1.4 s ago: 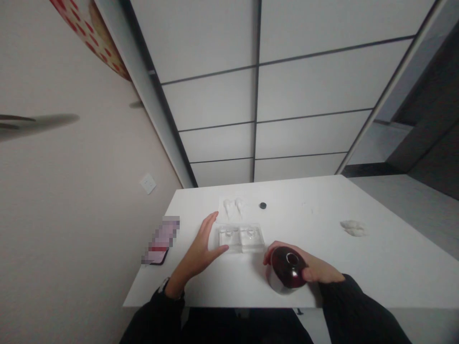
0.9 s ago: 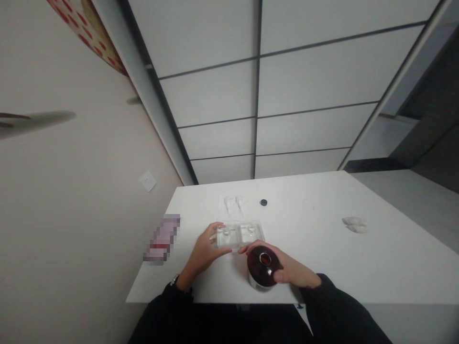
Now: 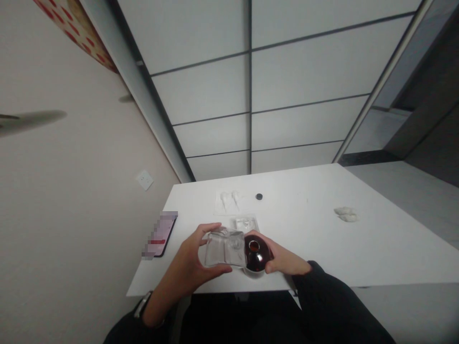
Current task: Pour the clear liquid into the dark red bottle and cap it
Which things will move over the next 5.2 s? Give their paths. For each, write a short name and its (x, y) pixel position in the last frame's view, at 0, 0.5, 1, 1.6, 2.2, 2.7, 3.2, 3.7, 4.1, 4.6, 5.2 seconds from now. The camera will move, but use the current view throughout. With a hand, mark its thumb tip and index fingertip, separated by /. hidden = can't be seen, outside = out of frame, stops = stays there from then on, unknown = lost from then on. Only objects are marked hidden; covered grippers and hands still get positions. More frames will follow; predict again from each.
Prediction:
left hand: (228, 266)/(221, 227) (232, 263)/(232, 224) (235, 263)/(237, 223) (235, 263)/(241, 223) (235, 263)/(242, 224) (235, 260)/(243, 224) (236, 262)/(243, 222) (235, 263)/(240, 229) (236, 263)/(241, 228) stops

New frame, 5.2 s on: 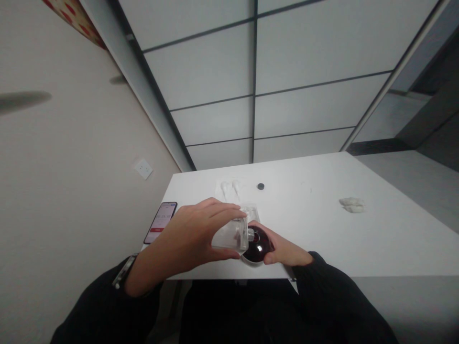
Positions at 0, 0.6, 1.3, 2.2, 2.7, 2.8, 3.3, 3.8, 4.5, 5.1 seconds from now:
clear square bottle: (229, 234) (230, 234) (232, 233) (238, 233) (241, 234) (241, 234) (245, 234) (248, 234) (253, 236) (258, 238)
left hand: (235, 251)/(243, 217) (235, 251)/(245, 218) (236, 251)/(248, 220) (242, 251)/(254, 222) (244, 251)/(254, 224) (245, 251)/(255, 223) (246, 250)/(256, 224) (247, 250)/(257, 224) (249, 249)/(251, 227) (250, 237)/(252, 229)
right hand: (262, 266)/(240, 231) (263, 266)/(239, 231) (261, 266)/(238, 231) (262, 265)/(238, 229) (262, 264)/(238, 228) (261, 264)/(238, 227) (260, 264)/(238, 227) (260, 265)/(238, 226) (262, 267)/(238, 226) (261, 265)/(237, 222)

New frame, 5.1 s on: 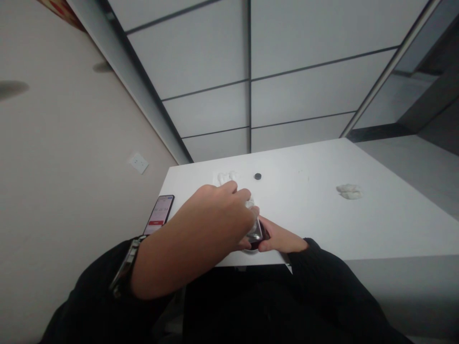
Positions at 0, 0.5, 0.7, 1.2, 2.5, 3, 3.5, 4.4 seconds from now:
clear square bottle: (252, 227) (255, 230) (257, 231) hidden (211, 241) (202, 245) stops
left hand: (244, 227)/(246, 219) (243, 227)/(243, 223) (243, 229)/(242, 224) (254, 231)/(253, 223) (200, 260)/(200, 225) (188, 254)/(198, 227) stops
right hand: (255, 253)/(232, 213) (255, 255)/(233, 219) (255, 254)/(233, 218) (253, 253)/(234, 219) (253, 258)/(256, 219) (245, 261)/(249, 221) (249, 259)/(247, 224) (246, 269)/(246, 223)

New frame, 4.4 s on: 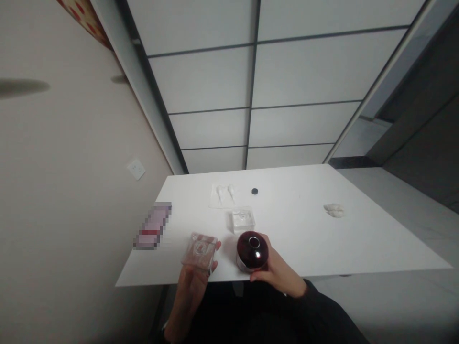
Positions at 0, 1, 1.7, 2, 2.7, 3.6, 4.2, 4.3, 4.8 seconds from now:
dark red bottle: (252, 252) (239, 251) (240, 251) (240, 250) (241, 250) (242, 253) stops
clear square bottle: (201, 253) (206, 239) (213, 232) (216, 230) (222, 232) (231, 234) (233, 236) (234, 237) (238, 233)
left hand: (188, 262)/(198, 236) (211, 256)/(193, 214) (220, 255)/(204, 206) (222, 254)/(207, 204) (226, 256)/(216, 203) (237, 253)/(237, 204) (242, 251)/(244, 205) (242, 252)/(245, 206) (243, 253)/(249, 206)
right hand: (246, 282)/(245, 235) (233, 273)/(235, 235) (230, 278)/(233, 233) (231, 277)/(234, 233) (230, 276)/(234, 232) (231, 274)/(234, 233) (231, 273)/(234, 236) (231, 273)/(235, 236) (231, 272)/(233, 242)

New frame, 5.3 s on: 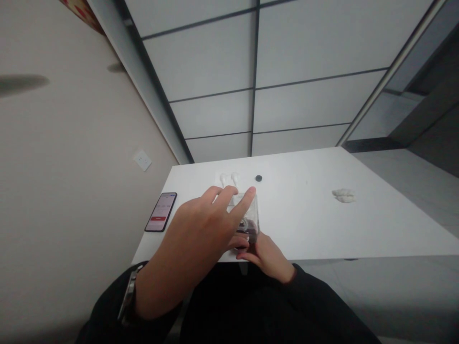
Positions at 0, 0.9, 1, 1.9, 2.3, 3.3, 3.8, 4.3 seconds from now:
clear square bottle: (242, 213) (210, 216) (209, 213) (238, 219) (242, 214) (214, 209) stops
left hand: (233, 235)/(248, 190) (219, 232)/(204, 193) (219, 233)/(203, 195) (240, 235)/(248, 194) (238, 230)/(247, 192) (217, 218)/(213, 202) (217, 247)/(213, 229) (241, 249)/(230, 222)
right hand: (232, 255)/(232, 236) (232, 257)/(235, 219) (232, 257)/(235, 219) (233, 254)/(235, 227) (233, 255)/(234, 225) (234, 255)/(238, 220) (265, 237)/(263, 214) (324, 196)/(319, 190)

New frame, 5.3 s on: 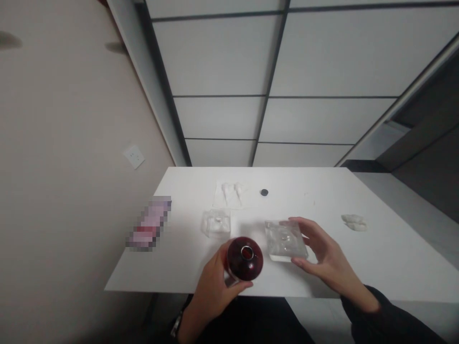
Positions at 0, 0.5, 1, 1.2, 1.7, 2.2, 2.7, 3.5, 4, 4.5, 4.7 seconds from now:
clear square bottle: (286, 241) (285, 254) (280, 253) (279, 254) (276, 253) (275, 252) (281, 254) (282, 251) (280, 252) stops
left hand: (245, 282)/(237, 243) (250, 285)/(238, 238) (253, 286)/(238, 237) (253, 287)/(239, 237) (254, 286)/(239, 237) stops
right hand: (288, 254)/(287, 223) (288, 272)/(286, 231) (282, 273)/(273, 230) (281, 271)/(270, 228) (281, 274)/(267, 225) (282, 277)/(266, 227) (282, 271)/(266, 229) (283, 270)/(265, 230) (279, 267)/(263, 229) (275, 271)/(262, 236) (276, 271)/(262, 236)

